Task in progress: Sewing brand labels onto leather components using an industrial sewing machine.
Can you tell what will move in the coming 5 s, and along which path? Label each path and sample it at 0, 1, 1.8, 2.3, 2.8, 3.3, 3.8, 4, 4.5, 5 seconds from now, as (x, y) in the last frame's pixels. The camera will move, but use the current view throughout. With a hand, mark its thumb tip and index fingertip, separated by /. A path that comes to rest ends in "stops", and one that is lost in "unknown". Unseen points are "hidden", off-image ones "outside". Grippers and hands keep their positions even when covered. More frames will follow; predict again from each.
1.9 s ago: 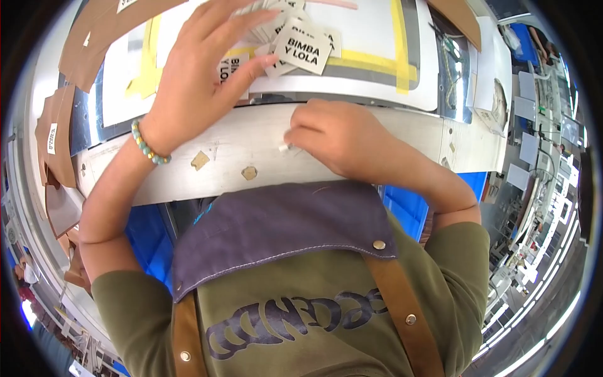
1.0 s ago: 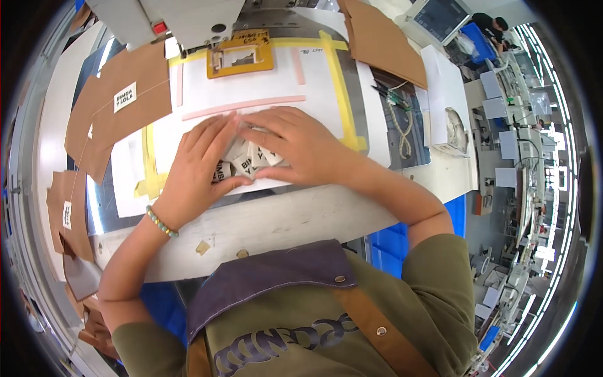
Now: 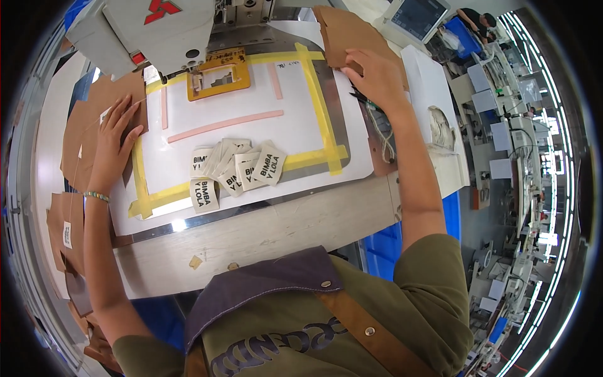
brown leather panel: (358, 40) (357, 41) (358, 40) (358, 39) (369, 38) (333, 60) (314, 58) (283, 64) (222, 94) (219, 101)
left hand: (137, 128)/(136, 103) (198, 163)/(206, 137) unknown
right hand: (346, 69)/(351, 63) (356, 64)/(353, 60) (343, 66)/(351, 60) (346, 66)/(350, 61) (388, 33)/(385, 27) (300, 90)/(297, 87) (334, 102)/(332, 90) (322, 95)/(316, 87) (278, 121)/(273, 90) (284, 128)/(272, 99)

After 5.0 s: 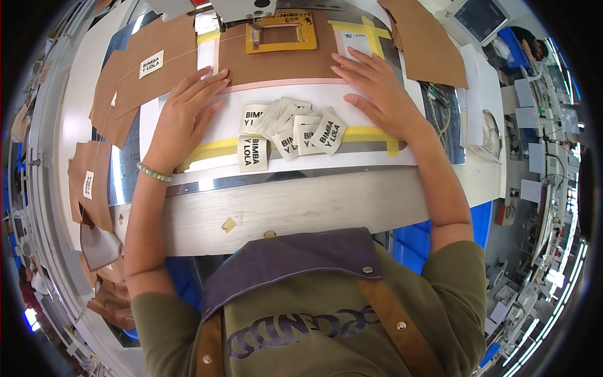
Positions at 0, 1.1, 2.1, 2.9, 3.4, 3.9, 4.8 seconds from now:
white BIMBA Y LOLA label: (253, 153) (253, 153) (253, 153) (253, 153) (253, 153) (253, 153) (207, 133)
left hand: (215, 105)/(225, 79) (217, 106)/(223, 75) (207, 100)/(209, 67) (189, 98)/(189, 83) (190, 92)/(193, 77) (192, 96)/(196, 80) (216, 151)/(200, 122)
right hand: (344, 99)/(335, 67) (344, 97)/(331, 72) (400, 260)/(393, 262) (388, 172)/(384, 168) (368, 193)/(364, 187) (372, 223)/(370, 214) (295, 121)/(284, 110)

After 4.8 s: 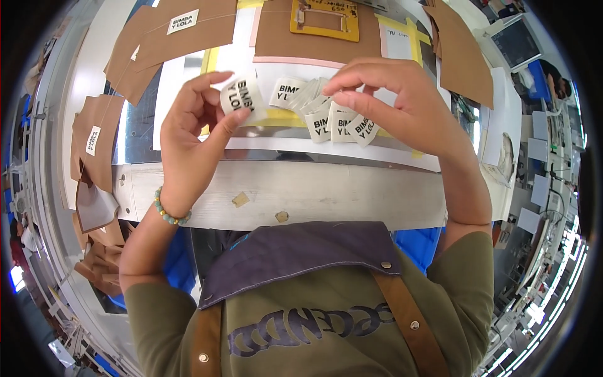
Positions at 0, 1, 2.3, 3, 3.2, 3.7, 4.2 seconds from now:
white BIMBA Y LOLA label: (242, 98) (312, 45) (325, 21) (319, 21) (322, 22) (316, 15) (314, 9)
left hand: (245, 120)/(234, 86) (289, 41)/(308, 50) (306, 53)/(310, 26) (280, 44)/(289, 17) (343, 101)/(345, 64) outside (315, 102)/(330, 91)
right hand: (342, 103)/(329, 90) (330, 73)/(324, 58) (345, 50)/(344, 38) (325, 45)/(315, 27) (328, 47)/(319, 29) (323, 37)/(317, 21) (322, 28)/(313, 15)

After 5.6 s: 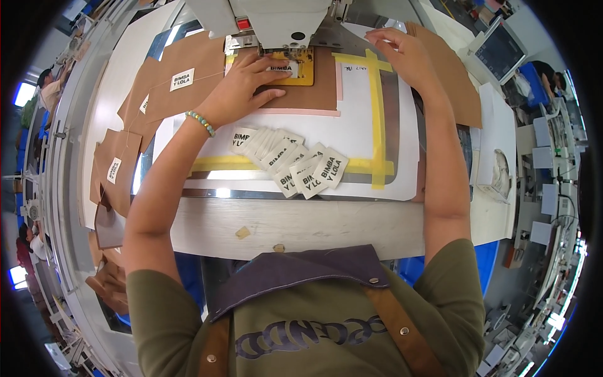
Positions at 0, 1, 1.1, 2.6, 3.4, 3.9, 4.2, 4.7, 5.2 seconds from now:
brown leather panel: (186, 75) (186, 75) (186, 75) (142, 83) stops
brown leather panel: (292, 90) (278, 77) (278, 78) (193, 81) stops
brown leather panel: (450, 77) (450, 77) (450, 77) (450, 77) (440, 75) (438, 72) (436, 56) (390, 74) (336, 81)
white BIMBA Y LOLA label: (282, 69) (189, 82) stops
left hand: (278, 93)/(287, 74) (247, 82)/(248, 58) (243, 86)/(245, 61) (142, 114)/(154, 93) (331, 120)/(341, 83) (406, 245)/(436, 238) (388, 177)/(415, 161) (354, 107)/(357, 99) (272, 109)/(282, 101)
right hand: (375, 41)/(370, 38) (327, 88)/(327, 73) (326, 89)/(327, 74) (418, 114)/(418, 96) (433, 114)/(431, 109) (432, 113)/(431, 107) (446, 88)/(444, 81) (385, 116)/(378, 103) (377, 103)/(360, 82)

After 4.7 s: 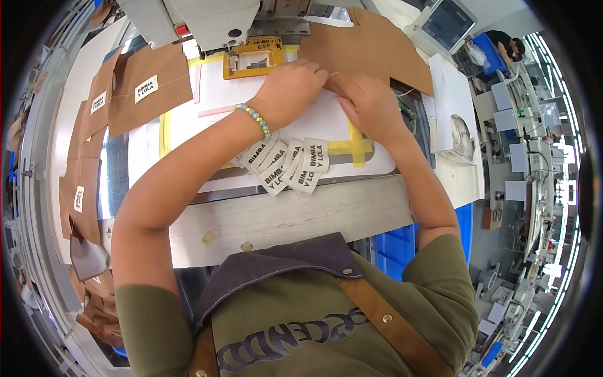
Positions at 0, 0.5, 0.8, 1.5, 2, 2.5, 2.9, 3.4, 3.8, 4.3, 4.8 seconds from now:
brown leather panel: (347, 55) (293, 68) (290, 71) (259, 81) (255, 82) stops
left hand: (313, 90)/(316, 83) (232, 104)/(241, 94) (226, 108)/(236, 98) (205, 110)/(216, 95) (208, 129)/(208, 104) (210, 124)/(207, 97) (205, 131)/(205, 103) (209, 133)/(208, 100) (201, 127)/(206, 96) outside (266, 230)/(270, 149)
right hand: (346, 95)/(337, 83) (335, 86)/(317, 67) (335, 83)/(319, 66) (321, 91)/(301, 71) (311, 116)/(305, 81) (316, 120)/(303, 89) (312, 123)/(300, 95) (310, 123)/(299, 95) (308, 123)/(297, 94) (420, 68)/(419, 59) (293, 193)/(276, 129)

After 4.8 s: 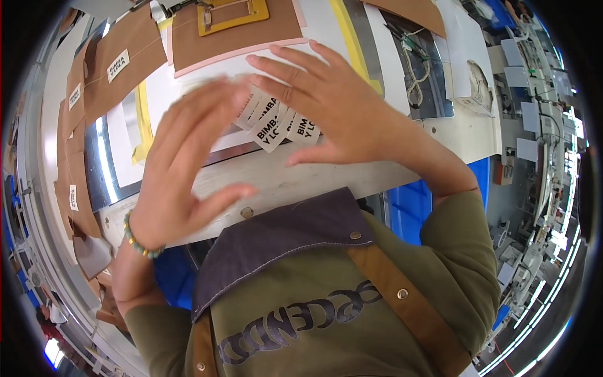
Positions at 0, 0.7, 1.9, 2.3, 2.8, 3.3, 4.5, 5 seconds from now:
white BIMBA Y LOLA label: hidden hidden (232, 13) (232, 13) (225, 14) (223, 19) (229, 3) (215, 12)
pile of white brand labels: (273, 118) (268, 82) (257, 86) stops
left hand: (259, 197)/(248, 96) (228, 108)/(217, 55) (215, 46)/(222, 18) (220, 43)/(223, 17) (207, 43)/(209, 26) (226, 176)/(246, 142) (182, 72)/(184, 43) (201, 46)/(204, 21)
right hand: (291, 147)/(260, 75) (298, 48)/(283, 24) (238, 6)/(233, 2) (263, 10)/(246, 8) (253, 23)/(229, 21) (252, 19)/(223, 22) outside outside

